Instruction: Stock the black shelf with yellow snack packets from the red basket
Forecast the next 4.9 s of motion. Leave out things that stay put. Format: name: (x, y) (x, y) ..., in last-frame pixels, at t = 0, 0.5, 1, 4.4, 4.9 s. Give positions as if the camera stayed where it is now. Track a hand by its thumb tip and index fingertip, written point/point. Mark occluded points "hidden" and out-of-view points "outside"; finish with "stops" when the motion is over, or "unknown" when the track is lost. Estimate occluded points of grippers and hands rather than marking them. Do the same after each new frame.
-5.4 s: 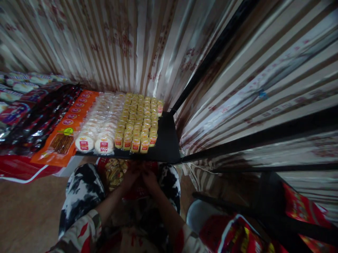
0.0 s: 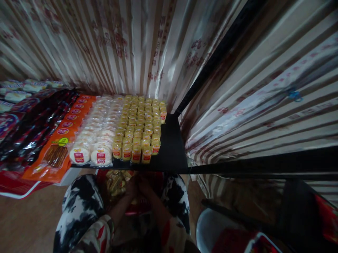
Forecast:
yellow snack packet with red label: hidden hidden (134, 191) (165, 121) (163, 122)

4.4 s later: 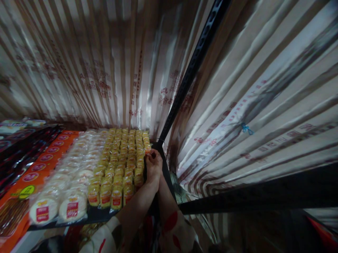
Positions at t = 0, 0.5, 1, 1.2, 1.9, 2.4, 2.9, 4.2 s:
yellow snack packet with red label: hidden hidden hidden hidden hidden hidden outside (130, 250)

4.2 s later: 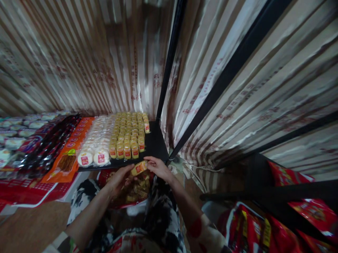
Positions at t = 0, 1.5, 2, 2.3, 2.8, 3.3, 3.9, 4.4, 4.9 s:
yellow snack packet with red label: (139, 168) (148, 128) stops
left hand: (135, 165)/(137, 171) (150, 136)/(151, 132) unknown
right hand: (145, 166)/(143, 160) (149, 131)/(150, 127) (148, 130)/(149, 126) (147, 130)/(148, 126) (149, 129)/(150, 125) (153, 135)/(154, 133) (115, 136)/(115, 128) (114, 134)/(116, 127) (115, 127)/(118, 122)

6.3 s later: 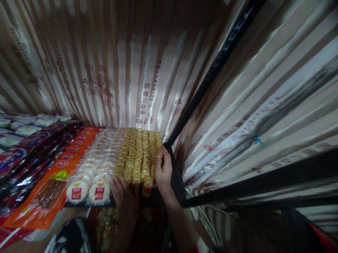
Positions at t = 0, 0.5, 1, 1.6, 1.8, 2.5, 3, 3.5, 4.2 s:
left hand: (137, 184)/(122, 177) (140, 195)/(137, 187) (142, 194)/(141, 185) (143, 191)/(144, 185) (142, 190)/(144, 184) (143, 189)/(145, 183) (143, 190)/(145, 184) (144, 191)/(145, 185) (153, 196)/(158, 186)
right hand: (160, 157)/(159, 149) (149, 196)/(149, 194) (151, 192)/(145, 193) (154, 173)/(149, 165) (150, 165)/(146, 157) (149, 159)/(144, 156) (145, 149)/(143, 146) (158, 180)/(160, 171) (163, 169)/(157, 163)

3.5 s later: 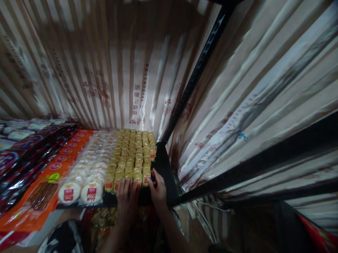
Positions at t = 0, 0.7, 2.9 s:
left hand: (136, 190)/(136, 183) (145, 194)/(149, 184) (147, 195)/(151, 184)
right hand: (149, 178)/(152, 169) (154, 167)/(149, 162) (163, 146)/(160, 142)

